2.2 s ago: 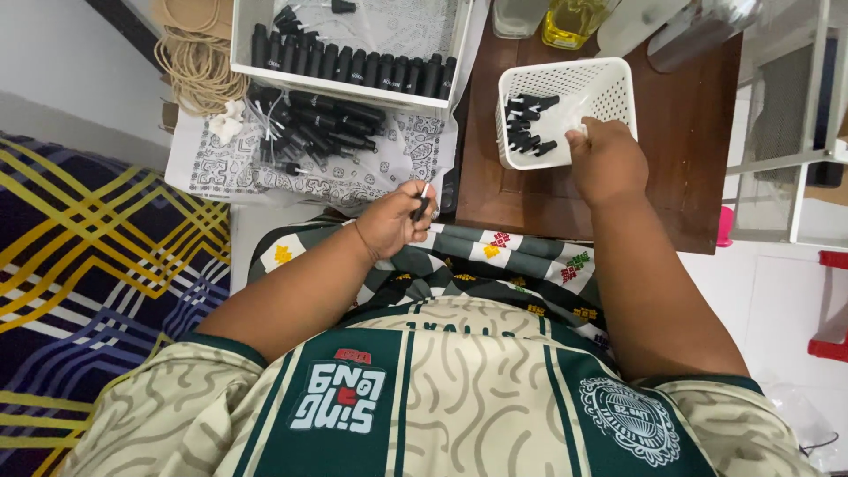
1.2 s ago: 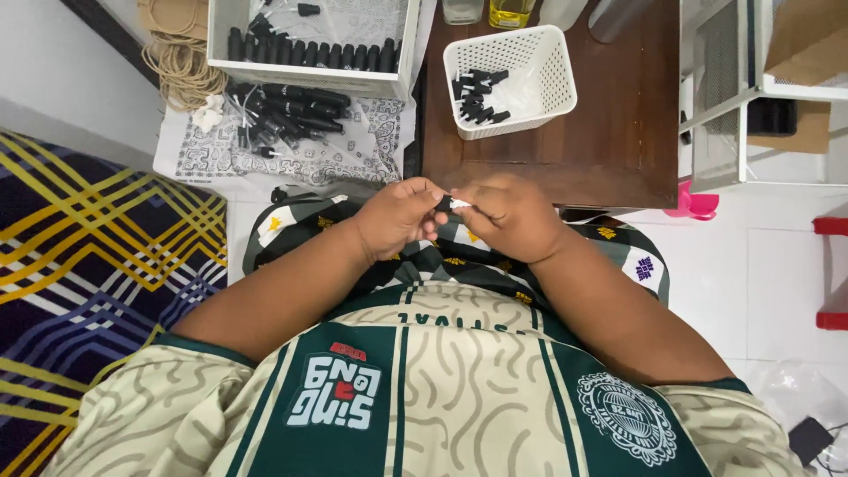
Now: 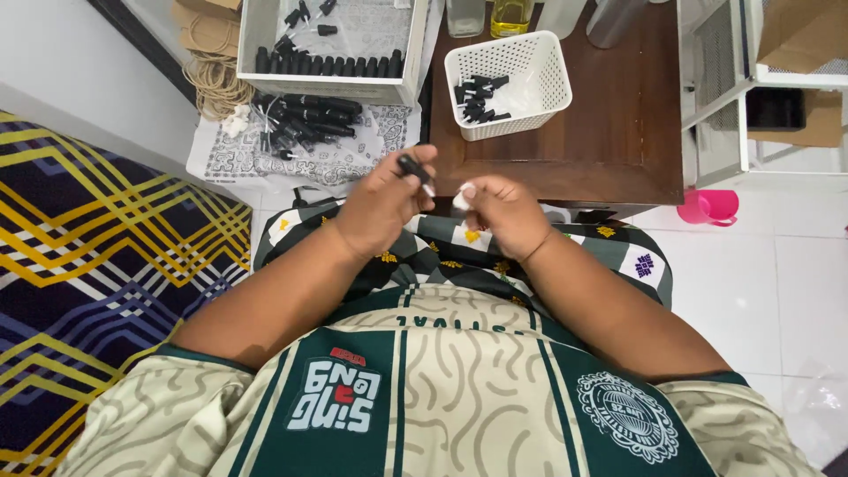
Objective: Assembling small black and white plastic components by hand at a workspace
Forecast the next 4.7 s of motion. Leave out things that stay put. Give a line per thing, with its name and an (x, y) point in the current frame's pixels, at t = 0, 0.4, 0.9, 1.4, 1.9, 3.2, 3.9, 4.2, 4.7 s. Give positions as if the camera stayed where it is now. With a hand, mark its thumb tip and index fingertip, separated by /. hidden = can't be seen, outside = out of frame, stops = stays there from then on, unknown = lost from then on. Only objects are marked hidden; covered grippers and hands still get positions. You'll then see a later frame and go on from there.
black spray pump head: (413, 170) (378, 160) (357, 162) (352, 162) (350, 163) (359, 166) (436, 129) (470, 101) hidden
white tissue wad: (464, 196) (544, 172) (537, 173) (538, 174) (536, 174) (534, 176) (528, 172) (530, 170) (535, 165)
left hand: (416, 178)/(429, 154) (369, 141)/(379, 148) (347, 144)/(358, 154) (345, 148)/(353, 158) (349, 154)/(349, 161) (362, 154)/(361, 158) (444, 137)/(441, 120) (473, 108)/(474, 95) (473, 101)/(469, 104)
right hand: (466, 190)/(462, 189) (544, 169)/(546, 168) (538, 171)/(539, 169) (538, 171)/(538, 168) (536, 172)/(536, 169) (535, 172)/(535, 170) (529, 169)/(529, 168) (530, 166)/(530, 168) (532, 159)/(532, 161)

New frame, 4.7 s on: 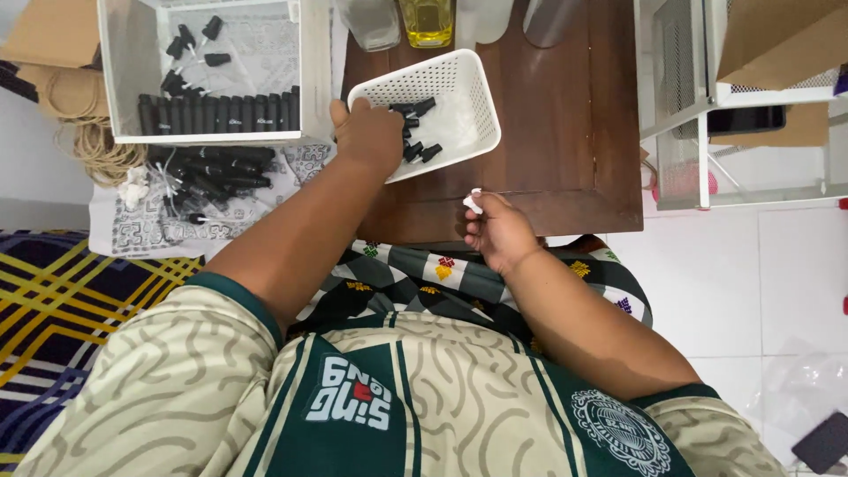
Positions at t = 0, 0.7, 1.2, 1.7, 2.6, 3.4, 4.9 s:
white tissue wad: (473, 201) (474, 203) (473, 205) (474, 205) (457, 202) (454, 206) (365, 222)
left hand: (392, 138)/(391, 138) (390, 142)/(388, 148) (406, 151)/(409, 149) (403, 148)/(416, 149) (195, 199)/(180, 192) (194, 219)/(174, 202) (260, 275)/(271, 282)
right hand: (469, 196)/(470, 196) (473, 200)/(473, 198) (472, 200)/(472, 199) (472, 201)/(472, 199) (453, 198)/(455, 198) (454, 201)/(457, 203) (369, 232)/(368, 211)

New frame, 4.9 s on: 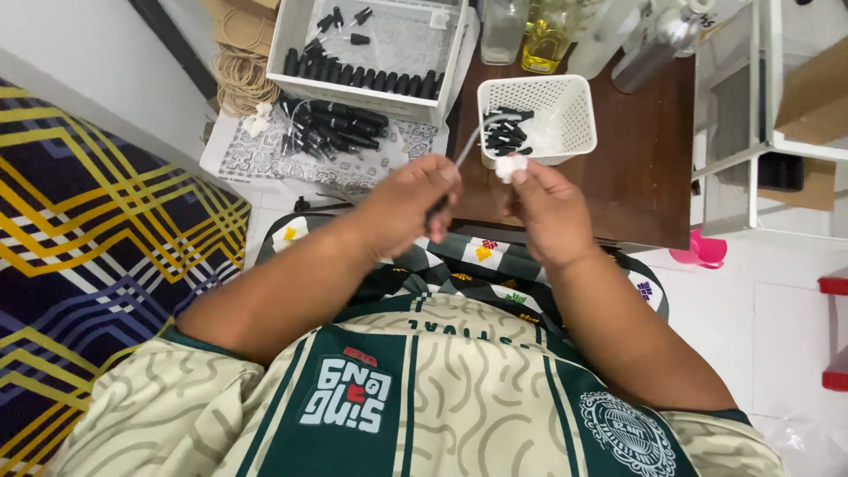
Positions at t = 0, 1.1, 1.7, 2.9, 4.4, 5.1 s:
black spray pump head: (439, 205) (471, 269) (463, 254) (473, 269) (409, 213) (440, 186)
white tissue wad: (510, 167) (549, 213) (500, 214) (527, 218) hidden hidden
left hand: (448, 173)/(452, 182) (498, 250)/(486, 256) (485, 224)/(486, 231) (489, 236)/(492, 256) (416, 198)/(417, 199) (434, 182)/(442, 171)
right hand: (515, 174)/(511, 160) (544, 212)/(547, 210) (504, 222)/(499, 210) (519, 220)/(522, 224) (561, 152)/(560, 157) (545, 147)/(537, 143)

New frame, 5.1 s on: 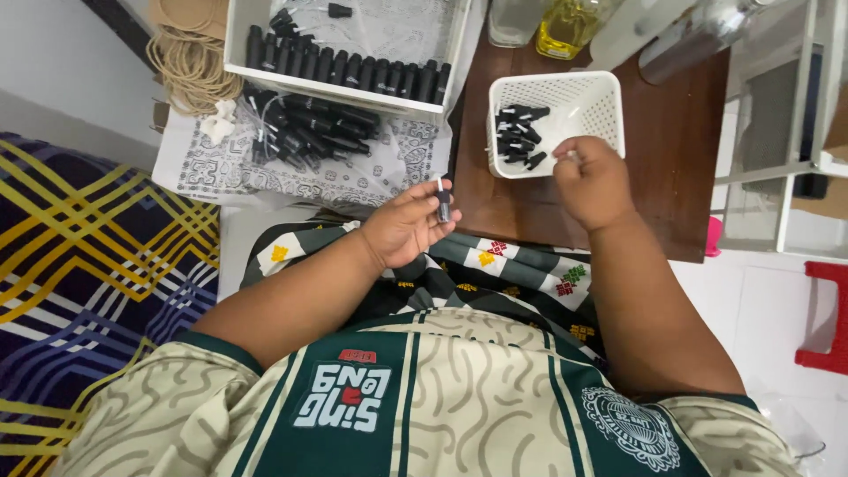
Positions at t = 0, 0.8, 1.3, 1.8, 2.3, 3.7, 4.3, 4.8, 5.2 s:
black spray pump head: (444, 204) (508, 249) (481, 272) (464, 267) (472, 277) (469, 287) (461, 279) (476, 326) (460, 276)
white tissue wad: hidden hidden hidden (561, 302) (539, 303) (525, 296) (526, 301) (533, 277) (523, 297)
small clear plastic cap: hidden hidden (553, 303) (503, 291) (509, 295) (513, 293) (508, 284) (528, 305) (509, 284)
left hand: (438, 200)/(447, 185) (495, 239)/(509, 233) (516, 289)/(507, 275) (507, 266)/(482, 263) (511, 278)/(501, 276) (513, 293)/(510, 269) (505, 283)/(500, 265) (519, 310)/(537, 285) (507, 279)/(500, 269)
right hand: (566, 161)/(557, 154) (513, 267)/(520, 267) (547, 318)/(540, 282) (549, 304)/(568, 292) (526, 309)/(532, 299) (527, 302)/(533, 296) (540, 308)/(541, 308) (534, 284)/(540, 280) (530, 301)/(529, 299)

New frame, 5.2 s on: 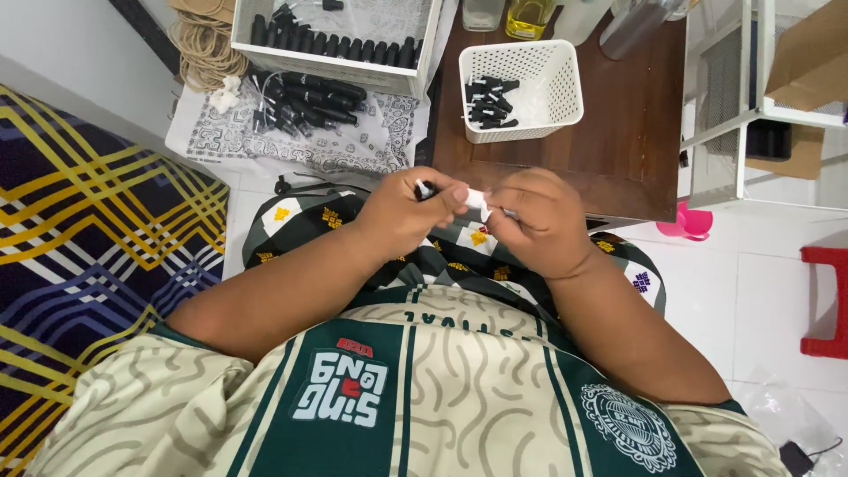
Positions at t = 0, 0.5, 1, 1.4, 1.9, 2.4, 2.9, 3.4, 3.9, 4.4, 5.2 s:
black spray pump head: (424, 191) (434, 208) (440, 208) (436, 192) (451, 232) (437, 206) (425, 202) (427, 217) (427, 220) (416, 215) (411, 191)
white tissue wad: (477, 201) (481, 195) (479, 202) (483, 201) (488, 216) (474, 208) (470, 214) (462, 218) (464, 212) hidden hidden
small clear plastic cap: (468, 197) (471, 195) (467, 200) (475, 198) (479, 217) hidden hidden hidden hidden (443, 214) hidden
left hand: (463, 188)/(462, 188) (469, 196)/(484, 172) (474, 206)/(476, 186) (469, 185)/(476, 180) (489, 223)/(503, 201) (470, 200)/(471, 208) (460, 194)/(466, 205) (458, 216)/(466, 201) (456, 212)/(472, 193) (437, 210)/(445, 204) (436, 194)/(437, 195)
right hand: (484, 204)/(483, 203) (483, 202)/(488, 197) (483, 203)/(484, 196) (485, 204)/(491, 199) (491, 219)/(495, 208) (475, 225)/(481, 194) (477, 224)/(479, 214) (468, 230)/(473, 222) (476, 217)/(477, 208) (492, 204)/(489, 191) (436, 203)/(442, 187)

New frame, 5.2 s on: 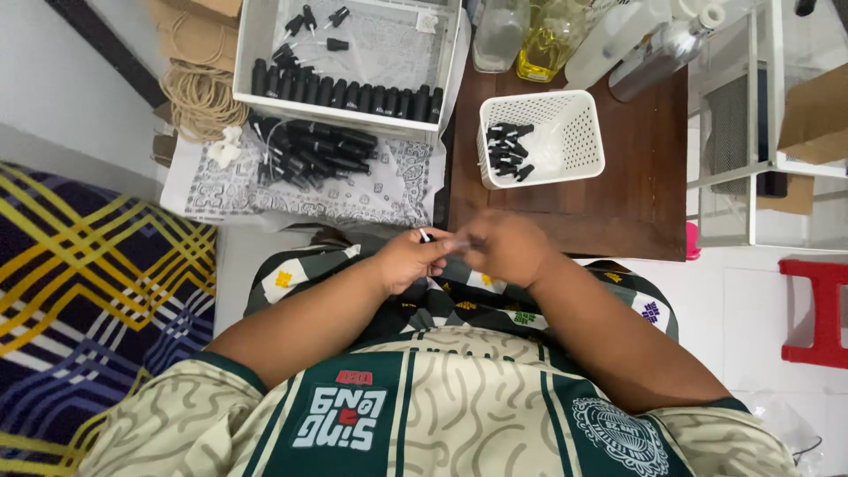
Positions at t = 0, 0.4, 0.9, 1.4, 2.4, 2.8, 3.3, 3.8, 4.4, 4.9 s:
black spray pump head: (428, 238) (416, 230) (430, 220) (453, 218) (556, 211) (567, 212) (580, 207) (578, 206) (574, 209) (565, 211)
left hand: (455, 242)/(454, 240) (424, 213)/(425, 221) (428, 210)/(438, 211) (446, 218)/(450, 199) (375, 215)/(405, 213) (386, 212)/(412, 212) (381, 209)/(402, 203) (384, 209)/(403, 200) (388, 204)/(422, 202) (385, 205)/(423, 203)
right hand: (460, 257)/(464, 239) (558, 150)/(567, 141) (550, 126)/(565, 113) (460, 239)/(459, 195) (539, 215)/(551, 199) (551, 217)/(565, 198) (571, 210)/(580, 197) (570, 208)/(576, 198) (559, 213)/(571, 197) (549, 214)/(562, 199)

